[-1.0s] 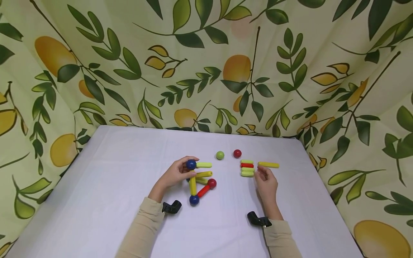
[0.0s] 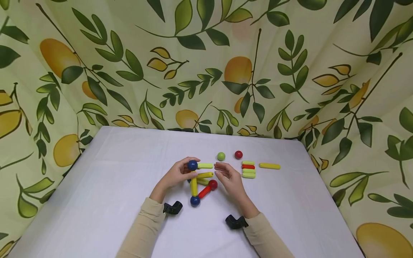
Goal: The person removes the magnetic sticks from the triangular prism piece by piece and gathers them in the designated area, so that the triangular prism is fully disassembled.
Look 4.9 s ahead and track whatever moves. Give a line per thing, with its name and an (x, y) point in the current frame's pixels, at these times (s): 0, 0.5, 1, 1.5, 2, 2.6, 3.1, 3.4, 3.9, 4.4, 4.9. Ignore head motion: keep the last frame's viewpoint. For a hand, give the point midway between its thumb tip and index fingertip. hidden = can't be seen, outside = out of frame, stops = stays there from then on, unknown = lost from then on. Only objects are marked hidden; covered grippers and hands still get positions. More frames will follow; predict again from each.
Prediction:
short light green magnetic stick: (205, 166) (205, 166) (205, 166) (229, 164) (249, 175) (250, 178) stops
right hand: (217, 169) (210, 166) (211, 166) (234, 165) (255, 176) (257, 180) (261, 178) (254, 176) (234, 176) (214, 174) (208, 176)

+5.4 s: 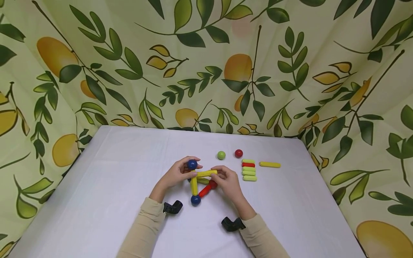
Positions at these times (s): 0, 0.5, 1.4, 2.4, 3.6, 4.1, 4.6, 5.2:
long yellow magnetic stick: (206, 173) (230, 170) (271, 169) stops
left hand: (200, 168) (200, 169) (200, 168) (199, 167) (198, 177) (199, 179) stops
right hand: (212, 173) (240, 169) (282, 169) (286, 170) (237, 171) (213, 185) stops

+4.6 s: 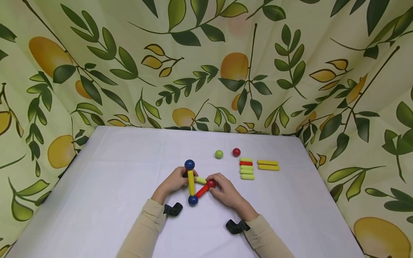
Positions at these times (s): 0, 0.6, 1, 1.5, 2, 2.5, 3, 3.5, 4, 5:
red magnetic ball: (211, 183) (213, 184) (226, 168) (227, 158) stops
blue magnetic ball: (189, 164) (189, 164) (189, 164) (189, 164) (189, 164) (189, 164) (190, 164) (190, 164) (192, 163) (198, 161)
right hand: (209, 186) (211, 186) (226, 167) (228, 157) (230, 158) (214, 159) (192, 165) (190, 165) (192, 163) (199, 161)

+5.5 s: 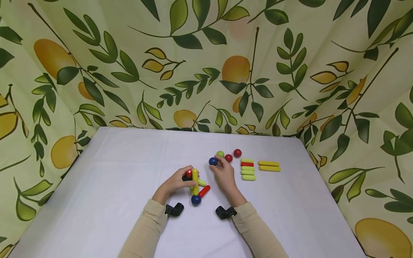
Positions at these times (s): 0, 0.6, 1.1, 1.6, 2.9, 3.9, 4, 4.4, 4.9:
short red magnetic stick: (189, 173) (189, 173) (189, 173) (189, 173) (190, 171) (213, 169) (222, 172) (250, 181) (249, 183)
right hand: (214, 162) (221, 163) (222, 164) (208, 165) (190, 172) (217, 170) (227, 172) (254, 181) (255, 184)

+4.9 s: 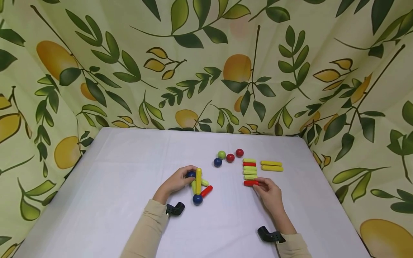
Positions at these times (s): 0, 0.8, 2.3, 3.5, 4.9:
long yellow magnetic stick: (199, 181) (199, 181) (198, 181) (210, 173) (274, 172)
right hand: (258, 184) (263, 180) (200, 174) (218, 171) (285, 172)

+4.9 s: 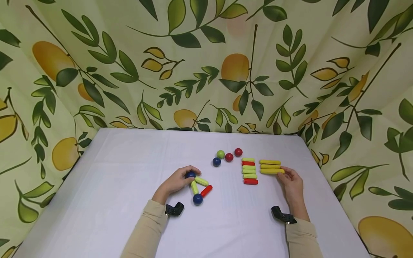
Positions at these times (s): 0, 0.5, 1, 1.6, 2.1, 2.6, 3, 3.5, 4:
short red magnetic stick: (206, 191) (206, 191) (206, 191) (206, 191) (206, 191) (206, 193) (207, 195) (209, 189) (223, 181)
right hand: (283, 171) (287, 172) (280, 167) (229, 177) (210, 190) (209, 194) (209, 195) (212, 193) (227, 183)

